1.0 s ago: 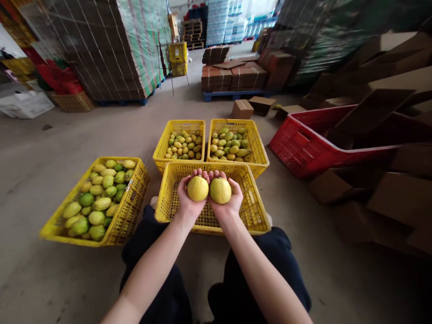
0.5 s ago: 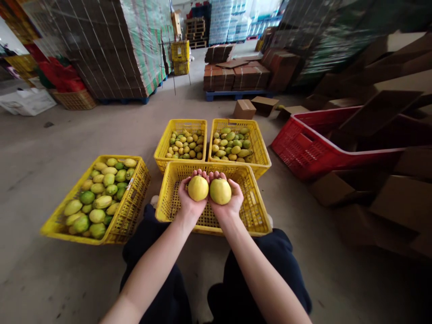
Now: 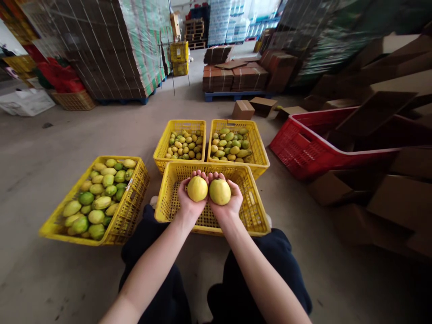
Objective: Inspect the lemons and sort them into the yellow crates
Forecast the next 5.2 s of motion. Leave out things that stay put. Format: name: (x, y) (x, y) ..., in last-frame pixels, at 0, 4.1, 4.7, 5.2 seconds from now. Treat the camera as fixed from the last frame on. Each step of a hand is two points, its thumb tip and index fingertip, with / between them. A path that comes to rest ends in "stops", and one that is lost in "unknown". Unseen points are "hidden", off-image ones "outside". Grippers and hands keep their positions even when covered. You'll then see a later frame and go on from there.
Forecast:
large greenish-yellow lemon: hidden (226, 209) (272, 215) (285, 225)
left hand: (191, 178)/(192, 173) (193, 222)/(191, 228) (186, 210)/(187, 209) (185, 222)/(187, 225)
right hand: (226, 181)/(224, 174) (223, 210)/(223, 205) (276, 201)/(252, 198) (290, 214)/(271, 209)

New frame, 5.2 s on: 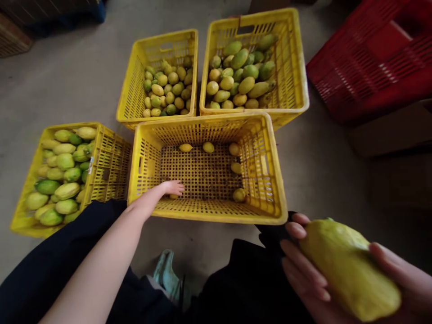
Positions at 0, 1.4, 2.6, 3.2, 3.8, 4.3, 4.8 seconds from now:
small oval yellow lemon: (173, 194) hidden hidden (116, 244) hidden hidden hidden
large greenish-yellow lemon: (348, 267) (240, 219) (197, 236) (194, 229) (223, 208) hidden (239, 239)
left hand: (178, 193)/(180, 197) (173, 239)/(144, 177) (108, 222)/(160, 177) (135, 161)/(170, 202) (178, 255)/(158, 174) (187, 274)/(157, 199) (185, 266)/(156, 200)
right hand: (364, 240)/(312, 222) (195, 225)/(228, 184) (168, 258)/(201, 171) (180, 222)/(201, 204) unknown

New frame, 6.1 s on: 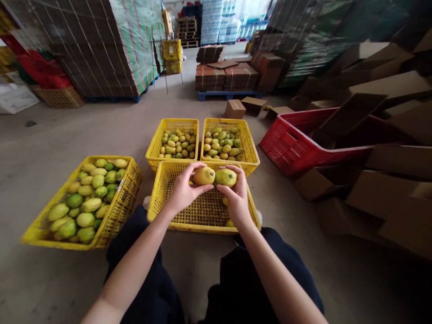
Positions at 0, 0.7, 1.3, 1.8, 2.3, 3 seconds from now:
small oval yellow lemon: (204, 176) (200, 181) (191, 173) (192, 175) (192, 179) (190, 181)
large greenish-yellow lemon: (225, 177) (220, 185) (222, 185) (218, 183) (217, 187) (219, 190)
left hand: (215, 188)/(207, 168) (195, 165)/(206, 176) (187, 159)/(196, 168) (190, 161)/(192, 165) (186, 167)/(196, 169) (188, 171)/(194, 171)
right hand: (218, 184)/(226, 170) (222, 172)/(222, 176) (222, 170)/(221, 178) (219, 170)/(218, 174) (220, 173)/(216, 177) (220, 174)/(217, 179)

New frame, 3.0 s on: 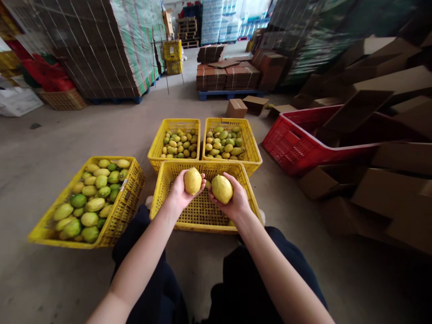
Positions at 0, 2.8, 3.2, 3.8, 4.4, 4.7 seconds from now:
large greenish-yellow lemon: (221, 189) hidden hidden (218, 192) (214, 189) (209, 191)
left hand: (190, 170)/(196, 171) (180, 173)/(183, 175) (182, 174)/(188, 172) (183, 176)/(190, 174) (182, 173)/(190, 173) (185, 171)/(192, 170)

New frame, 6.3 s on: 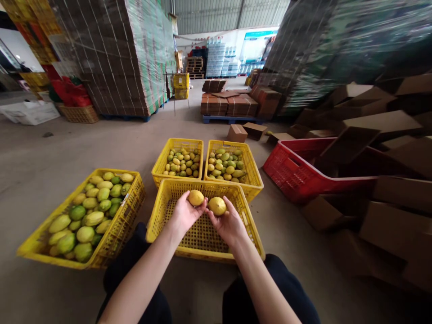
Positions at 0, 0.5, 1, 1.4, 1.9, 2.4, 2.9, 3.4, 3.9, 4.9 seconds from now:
small oval yellow lemon: (196, 198) (193, 188) (206, 194) (209, 197) (209, 197) (208, 197) (203, 191) stops
large greenish-yellow lemon: (217, 206) (221, 201) (226, 196) (226, 197) stops
left hand: (190, 191)/(200, 192) (200, 189)/(188, 177) (214, 200)/(209, 182) (215, 203)/(214, 185) (214, 202)/(215, 186) (211, 200)/(215, 185) (205, 191)/(201, 182) (199, 185)/(203, 183) (206, 188)/(206, 189) (204, 188)/(204, 185)
right hand: (221, 198)/(215, 198) (215, 199)/(225, 193) (217, 200)/(229, 186) (218, 203)/(227, 187) (218, 203)/(227, 187) (217, 202)/(225, 187) (223, 201)/(227, 193) (230, 200)/(229, 193) (224, 202)/(222, 194) (223, 199)/(221, 193)

